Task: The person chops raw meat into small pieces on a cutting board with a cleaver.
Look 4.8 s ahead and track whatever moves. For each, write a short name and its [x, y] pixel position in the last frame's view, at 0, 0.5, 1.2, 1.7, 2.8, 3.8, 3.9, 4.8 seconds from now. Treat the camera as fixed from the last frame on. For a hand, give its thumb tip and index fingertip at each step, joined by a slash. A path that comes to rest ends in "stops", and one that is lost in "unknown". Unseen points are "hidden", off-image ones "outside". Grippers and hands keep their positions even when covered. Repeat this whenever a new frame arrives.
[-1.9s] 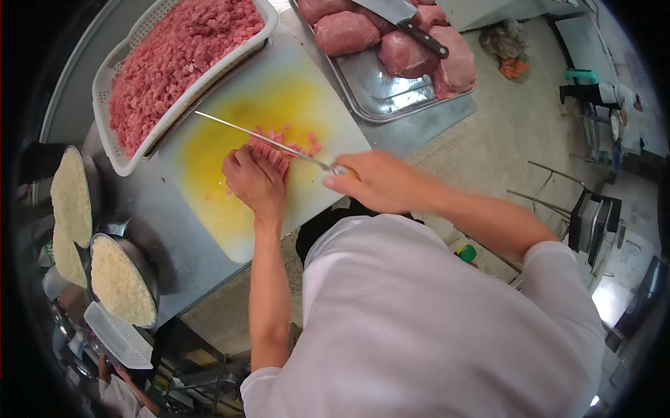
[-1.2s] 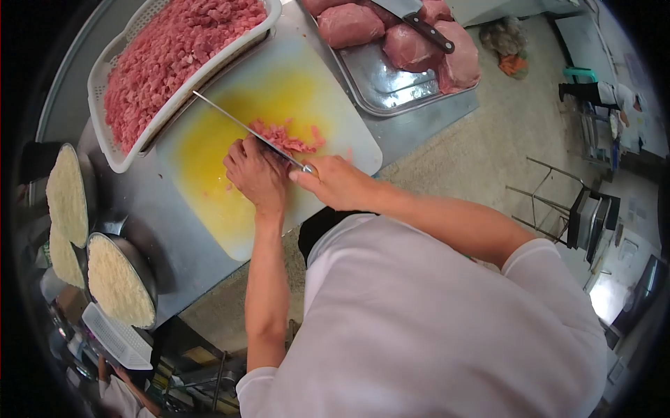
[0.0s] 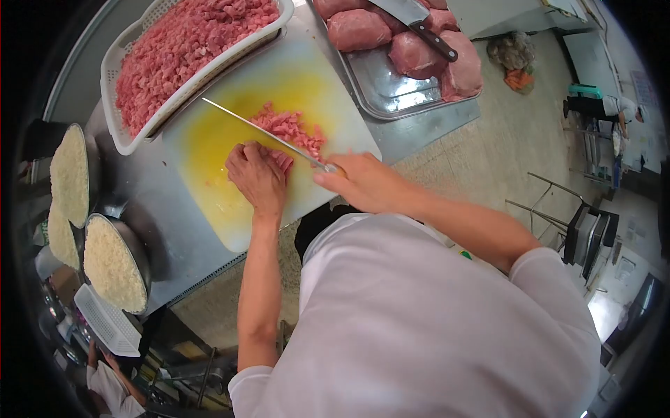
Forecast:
cleaver with light wooden handle: [280, 140] [283, 155] [241, 142] [240, 150] [265, 174] [265, 172] [273, 178] [255, 178]
bunch of diced raw meat: [283, 140] [286, 138] [273, 137] [266, 139] [266, 151] [278, 155] [276, 153] [272, 158]
left hand: [265, 150]/[258, 146] [268, 151]/[259, 144] [249, 158]/[244, 150] [244, 160]/[241, 154] [244, 166]/[238, 165] [256, 170]/[250, 168] [255, 171]/[248, 166] [243, 177]/[239, 170]
right hand: [319, 179]/[332, 178] [314, 199]/[326, 202] [274, 171]/[288, 166] [274, 175]/[289, 170] [305, 198]/[320, 190] [301, 208]/[322, 209] [302, 220]/[322, 221] [297, 214]/[314, 208]

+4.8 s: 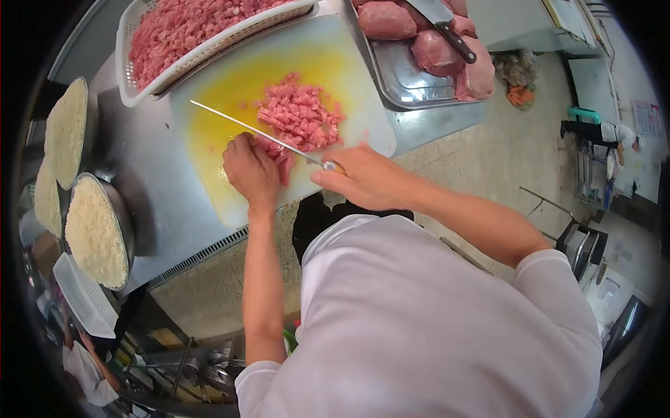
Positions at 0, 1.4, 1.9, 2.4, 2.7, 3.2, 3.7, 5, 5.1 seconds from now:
cleaver with light wooden handle: [274, 140] [248, 149] [254, 164] [250, 168] [251, 173] [255, 175] [354, 155] [282, 106] [253, 83]
bunch of diced raw meat: [297, 119] [291, 123] [291, 123] [291, 123] [291, 123] [291, 123] [291, 123] [252, 57] [204, 29]
left hand: [255, 143]/[251, 136] [263, 167]/[259, 160] [262, 176]/[258, 170] [262, 179]/[259, 175] [261, 183]/[258, 179] [231, 194]/[221, 194] [248, 138]/[215, 116] [288, 69]/[251, 37] [235, 19]/[200, 3]
right hand: [317, 181]/[332, 180] [287, 174]/[301, 168] [298, 186]/[307, 175] [292, 194]/[298, 186] [292, 200]/[303, 192] [304, 192]/[314, 183] [417, 195]/[418, 182] [305, 157]/[298, 162] [274, 123]/[269, 127]

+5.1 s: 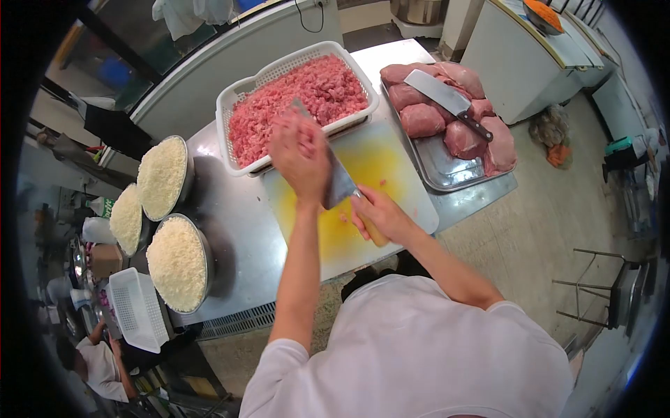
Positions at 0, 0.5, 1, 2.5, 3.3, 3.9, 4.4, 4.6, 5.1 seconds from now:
cleaver with light wooden handle: [335, 176] [425, 206] [362, 212] [455, 209] [444, 199] [389, 199] [382, 209] [348, 189] [351, 196]
rounded chunk of raw meat: [422, 120] [422, 120] [422, 120] [427, 116] [354, 155] [343, 217] [352, 217] [347, 211] [352, 215]
left hand: [320, 132]/[296, 117] [317, 182]/[309, 172] [352, 220]/[331, 194] [428, 130]/[434, 105] [361, 152]/[357, 143] [337, 209]/[327, 197] [343, 210]/[339, 192] stops
right hand: [349, 200]/[345, 204] [441, 252]/[438, 248] [386, 252]/[383, 246] [479, 237]/[476, 240] [473, 229]/[471, 232] [419, 227]/[419, 226] [418, 232]/[421, 231] [372, 207]/[378, 206] [378, 220]/[384, 216]

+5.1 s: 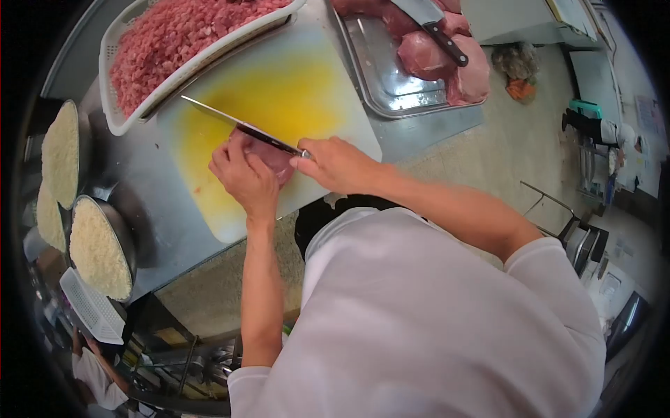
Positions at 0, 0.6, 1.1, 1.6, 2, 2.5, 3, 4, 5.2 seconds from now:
cleaver with light wooden handle: [260, 135] [242, 141] [259, 136] [242, 140] [247, 145] [258, 155] [247, 153] [250, 162] [238, 159]
rounded chunk of raw meat: [264, 157] [253, 156] [257, 163] [250, 158] [254, 161] [258, 165] [249, 166] [250, 172] [245, 171]
left hand: [247, 153]/[244, 136] [246, 156]/[240, 145] [244, 166]/[237, 153] [246, 161]/[240, 145] [245, 161]/[242, 143] [246, 162]/[242, 149] [245, 158]/[241, 149] [243, 172]/[240, 156] [246, 174]/[242, 161]
right hand: [298, 167]/[308, 158] [283, 172]/[294, 159] [297, 166]/[307, 159] [281, 174]/[290, 161] [284, 168]/[290, 157] [297, 190]/[308, 178] [287, 178]/[295, 165] [293, 197]/[306, 186] [273, 187]/[284, 173]

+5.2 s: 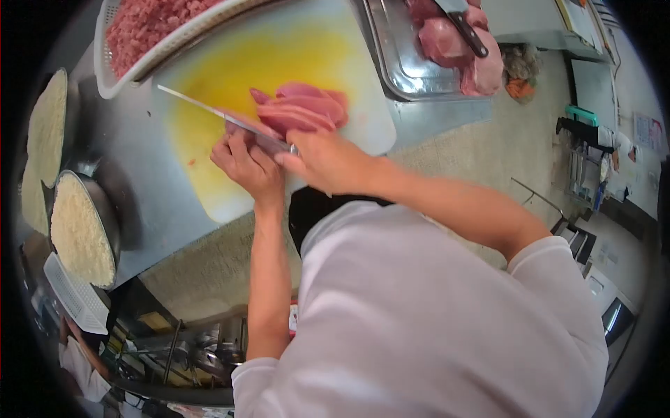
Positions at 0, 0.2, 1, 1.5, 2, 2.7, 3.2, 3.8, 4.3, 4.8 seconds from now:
cleaver with light wooden handle: [245, 126] [267, 139] [278, 151] [301, 124] [338, 92] [311, 91] [374, 55] [379, 66] [371, 65] [380, 72]
rounded chunk of raw meat: [249, 142] [257, 146] [246, 147] [241, 140] [232, 134] [169, 88] stops
thick stack of raw meat slices: [293, 118] [293, 118] [293, 118] [293, 118] [293, 118] [285, 123] [279, 127] [256, 126] [175, 142] [181, 152]
left hand: [252, 144]/[248, 130] [246, 147]/[243, 135] [248, 137]/[241, 123] [257, 139]/[217, 126] [241, 128]/[216, 112] [220, 100]/[277, 71] [269, 119]/[251, 113] [287, 129]/[250, 116] [233, 119]/[211, 88] [306, 122]/[322, 99]
right hand: [283, 160]/[295, 146] [321, 183]/[336, 170] [319, 191]/[338, 181] [354, 138]/[361, 157] [393, 126]/[388, 152] [379, 130]/[366, 160] [407, 103]/[400, 117] [404, 116]/[405, 120] [394, 123]/[400, 125] [382, 130]/[391, 136]

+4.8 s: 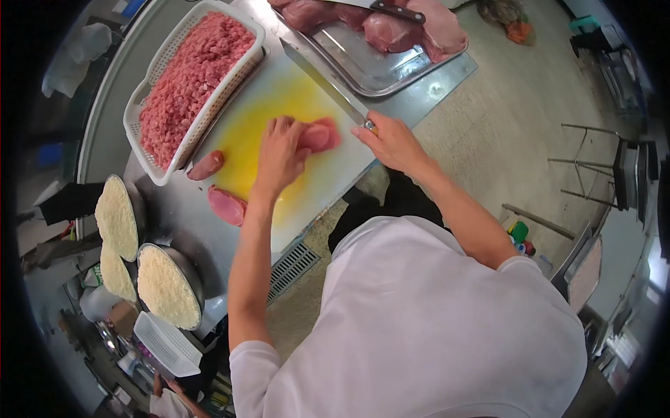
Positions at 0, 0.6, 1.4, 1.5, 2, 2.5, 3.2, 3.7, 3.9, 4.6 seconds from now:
cleaver with light wooden handle: [331, 90] [331, 86] [326, 86] [324, 85] [329, 121] [294, 113] [284, 124] [274, 125] [293, 129] [299, 129]
thin stack of raw meat slices: [310, 137] [240, 169] stops
single raw meat slice: [328, 130] [328, 130] [315, 131] [305, 124] [302, 122] [298, 121] [287, 124] [275, 122] [294, 120] [294, 120]
left hand: [304, 152]/[305, 131] [241, 174]/[231, 163] [313, 142]/[308, 128] [306, 141]/[307, 125] [291, 132]/[286, 119] [297, 133]/[287, 118] [294, 139]/[289, 126] [291, 141]/[288, 130] [291, 141]/[289, 133] [279, 154]/[279, 149]
right hand: [356, 131]/[373, 133] [354, 126]/[374, 130] [359, 121]/[374, 119] [360, 121]/[375, 119] [366, 145]/[369, 142] [333, 134]/[345, 132] [321, 148]/[330, 139] [303, 142]/[316, 139] [325, 152]/[341, 153] [341, 153]/[357, 157]

